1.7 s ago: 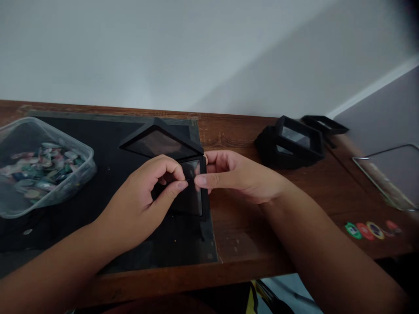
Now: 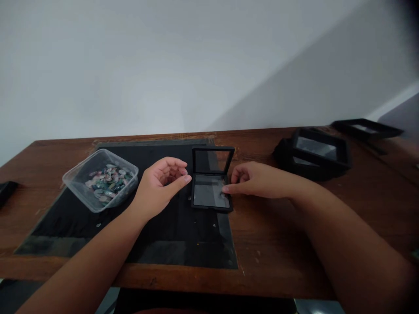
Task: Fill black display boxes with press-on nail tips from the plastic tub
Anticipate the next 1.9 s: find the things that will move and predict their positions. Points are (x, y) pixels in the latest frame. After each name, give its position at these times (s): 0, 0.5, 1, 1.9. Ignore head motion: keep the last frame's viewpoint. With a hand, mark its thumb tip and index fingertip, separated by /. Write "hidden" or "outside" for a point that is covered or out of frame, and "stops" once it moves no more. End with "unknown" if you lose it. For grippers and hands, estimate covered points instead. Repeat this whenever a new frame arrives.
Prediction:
left hand: (193, 178)/(186, 168) (185, 171)/(182, 167) (129, 157)/(128, 157) (108, 170)/(107, 168)
right hand: (218, 194)/(234, 188) (216, 194)/(234, 188) (215, 181)/(237, 188) (218, 177)/(238, 189)

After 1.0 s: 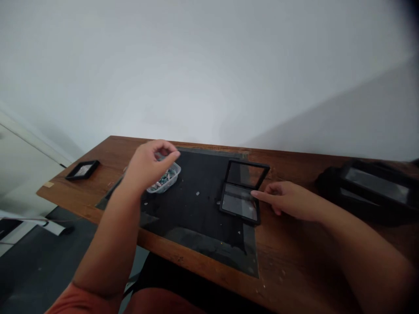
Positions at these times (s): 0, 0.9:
left hand: (180, 157)/(177, 157) (160, 163)/(158, 162)

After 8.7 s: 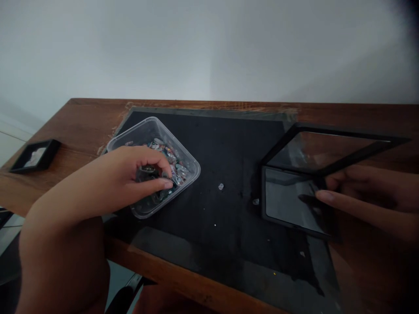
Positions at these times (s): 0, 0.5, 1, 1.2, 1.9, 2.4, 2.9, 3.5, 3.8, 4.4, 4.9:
teal press-on nail tip with pink gem: hidden (175, 172) (172, 155) (173, 138) hidden (356, 212) (358, 220) (346, 222) (360, 228) (362, 226) (358, 203)
left hand: (170, 180)/(170, 177) (180, 167)/(166, 164) (174, 153)/(172, 148) (168, 141)/(179, 135) unknown

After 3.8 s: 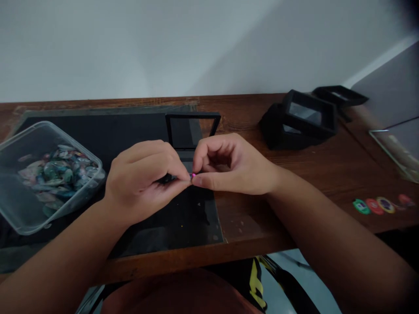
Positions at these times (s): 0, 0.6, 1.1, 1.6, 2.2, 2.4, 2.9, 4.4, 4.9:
teal press-on nail tip with pink gem: (192, 176) (192, 175) (192, 162) (191, 157) (191, 157) (191, 153) (193, 156) (191, 163) (191, 165)
left hand: (195, 171)/(185, 185) (196, 170)/(187, 181) (187, 161)/(187, 166) (184, 158)/(188, 157) (185, 162)/(194, 151) (184, 161)/(195, 143) (188, 162)/(192, 139) (191, 168)/(192, 120) (189, 169)/(191, 125)
right hand: (191, 191)/(199, 177) (192, 181)/(193, 176) (190, 171)/(191, 167) (189, 173)/(194, 163) (192, 173)/(195, 166) (192, 173)/(196, 166) (194, 175)/(197, 170) (192, 182)/(199, 178) (192, 184)/(201, 180)

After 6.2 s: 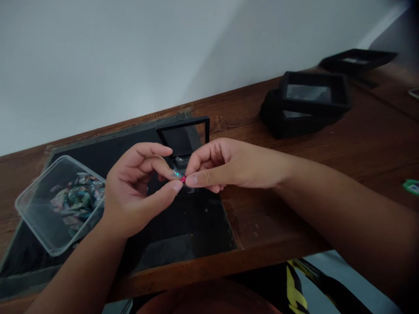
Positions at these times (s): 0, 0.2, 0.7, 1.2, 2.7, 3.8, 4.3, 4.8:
teal press-on nail tip with pink gem: (179, 176) (170, 165) (180, 174) (184, 172) (193, 169) (192, 168) (191, 170) (187, 171)
left hand: (185, 180)/(171, 152) (178, 168)/(161, 143) (185, 177)/(172, 142) (187, 175)/(175, 143) (184, 177)/(186, 157) (181, 176)/(178, 151) (180, 173)/(183, 154) (182, 177)/(180, 149)
right hand: (180, 193)/(189, 186) (178, 185)/(183, 169) (187, 183)/(166, 168) (187, 182)/(173, 168) (197, 175)/(193, 163) (192, 170)/(193, 158) (194, 176)/(195, 170) (192, 175)/(192, 168)

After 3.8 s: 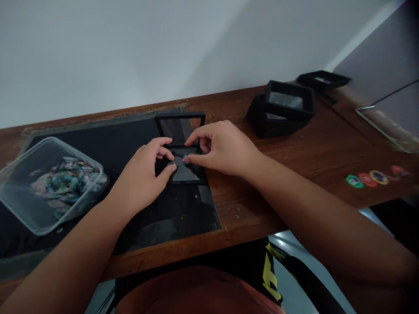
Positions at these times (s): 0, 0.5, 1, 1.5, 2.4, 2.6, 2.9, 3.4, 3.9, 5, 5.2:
teal press-on nail tip with pink gem: (185, 158) (183, 161) (180, 161) (180, 163) (182, 160) (181, 161) (180, 160) (179, 163) (180, 161) (162, 164) (164, 165)
left hand: (174, 165)/(172, 142) (173, 162)/(176, 145) (174, 167)/(174, 140) (173, 166)/(177, 142) (168, 166)/(175, 148) (157, 163)/(163, 153) (0, 148)/outside (86, 179)/(79, 180) (50, 156)/(51, 146) (158, 158)/(156, 158) (162, 159)/(159, 167)
right hand: (184, 159)/(186, 150) (186, 166)/(187, 160) (185, 165)/(184, 159) (183, 168)/(182, 161) (182, 164)/(185, 159) (181, 165)/(185, 160) (179, 163)/(184, 158) (178, 165)/(184, 161) (179, 163)/(184, 160) (167, 165)/(159, 164) (161, 169)/(162, 163)

